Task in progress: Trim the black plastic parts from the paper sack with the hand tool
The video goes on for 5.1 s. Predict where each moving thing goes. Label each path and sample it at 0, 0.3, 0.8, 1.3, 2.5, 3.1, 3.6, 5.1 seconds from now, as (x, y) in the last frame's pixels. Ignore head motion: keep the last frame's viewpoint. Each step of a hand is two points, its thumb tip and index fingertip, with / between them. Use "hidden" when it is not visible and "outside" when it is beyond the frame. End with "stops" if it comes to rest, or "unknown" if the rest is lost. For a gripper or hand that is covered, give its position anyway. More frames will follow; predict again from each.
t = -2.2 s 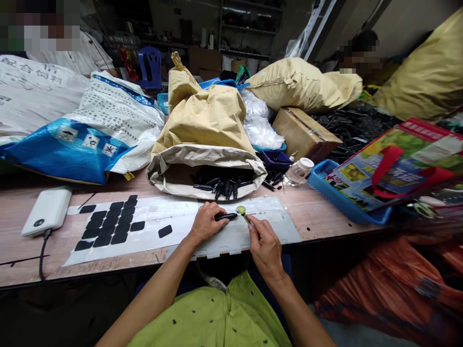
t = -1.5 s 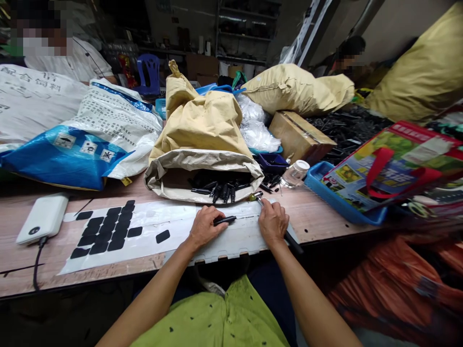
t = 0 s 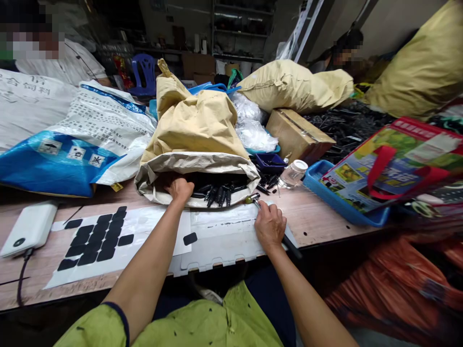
small mallet with yellow-green head: (274, 225) (274, 225) (274, 225) (259, 215) (270, 218) (271, 221) stops
bunch of black plastic parts: hidden (195, 192) (220, 225) (221, 224) (221, 225) (221, 225) (228, 287) hidden

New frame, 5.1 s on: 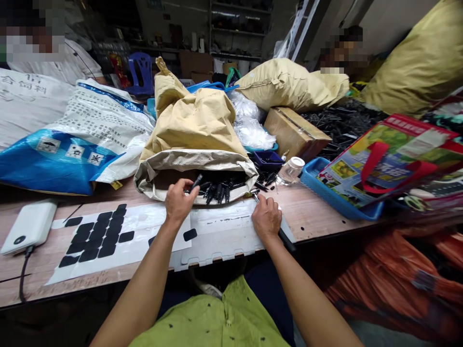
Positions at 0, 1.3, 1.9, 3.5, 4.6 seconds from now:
small mallet with yellow-green head: (271, 219) (231, 228) (234, 225) (272, 223) (272, 224)
bunch of black plastic parts: (195, 184) (214, 221) (217, 220) hidden hidden
left hand: (198, 188)/(194, 186) (217, 224)/(217, 219) (217, 223)/(217, 219) (220, 284)/(223, 273) (205, 208)/(205, 205)
right hand: (260, 204)/(259, 196) (234, 227)/(228, 217) (236, 227)/(230, 216) (261, 208)/(259, 200) (260, 208)/(259, 200)

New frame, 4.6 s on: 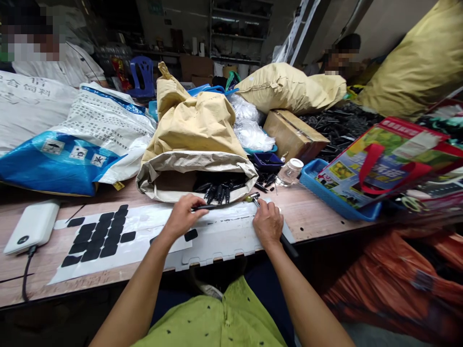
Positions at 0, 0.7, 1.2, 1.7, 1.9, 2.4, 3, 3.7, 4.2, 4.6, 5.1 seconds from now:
small mallet with yellow-green head: (272, 225) (267, 210) (236, 230) (239, 233) (256, 220) (271, 216) (271, 218) (270, 217) (271, 218) (265, 208) (230, 230)
bunch of black plastic parts: (202, 207) (220, 222) (219, 222) (220, 223) (221, 223) (220, 222) hidden hidden hidden hidden hidden
left hand: (206, 209)/(206, 206) (222, 225)/(222, 220) (223, 225)/(224, 220) (224, 225)/(224, 220) (223, 225)/(224, 220) (223, 224)/(223, 220) (220, 288)/(224, 278) (202, 188)/(200, 184) (220, 226)/(220, 220) stops
right hand: (260, 209)/(259, 201) (264, 209)/(262, 200) (238, 231)/(231, 221) (242, 233)/(236, 223) (256, 221)/(252, 212) (260, 203)/(258, 196) (260, 203)/(259, 196) (260, 203)/(259, 196) (260, 203)/(259, 196) (261, 208)/(259, 200) (233, 231)/(225, 221)

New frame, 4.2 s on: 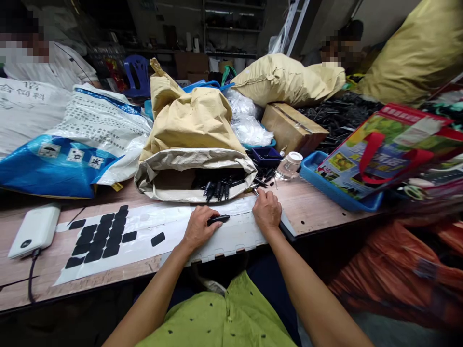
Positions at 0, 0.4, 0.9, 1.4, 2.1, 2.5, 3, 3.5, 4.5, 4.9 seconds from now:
small mallet with yellow-green head: (271, 212) (265, 202) (230, 225) (240, 220) (269, 211) stops
right hand: (260, 198)/(258, 191) (261, 203)/(258, 194) (233, 226)/(225, 217) (243, 220)/(236, 212) (258, 197)/(257, 191) stops

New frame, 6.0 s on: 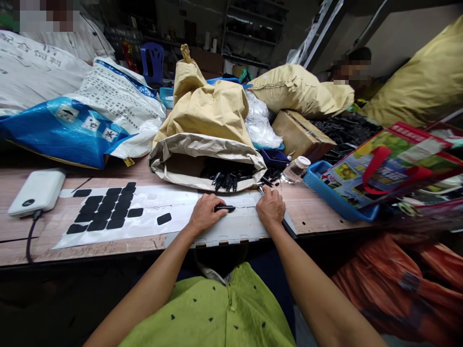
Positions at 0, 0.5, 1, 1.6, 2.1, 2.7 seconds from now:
bunch of black plastic parts: (224, 208) (223, 208) (247, 256) hidden hidden hidden
left hand: (226, 210)/(225, 206) (226, 210)/(225, 207) (243, 250)/(243, 252) (210, 269)/(211, 262) (224, 278)/(218, 278) unknown

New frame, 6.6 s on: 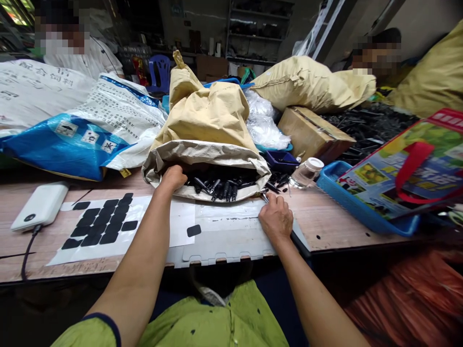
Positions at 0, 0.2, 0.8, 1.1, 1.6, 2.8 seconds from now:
small mallet with yellow-green head: (281, 222) (280, 222) (281, 220) (282, 210) (243, 234) (279, 220)
left hand: (183, 180)/(186, 176) (184, 176)/(185, 172) (227, 227)/(231, 214) (225, 227)/(224, 220) stops
right hand: (268, 204)/(268, 196) (268, 204)/(268, 196) (269, 204)/(267, 196) (280, 210)/(278, 201) (244, 237)/(240, 223) (277, 220)/(274, 209)

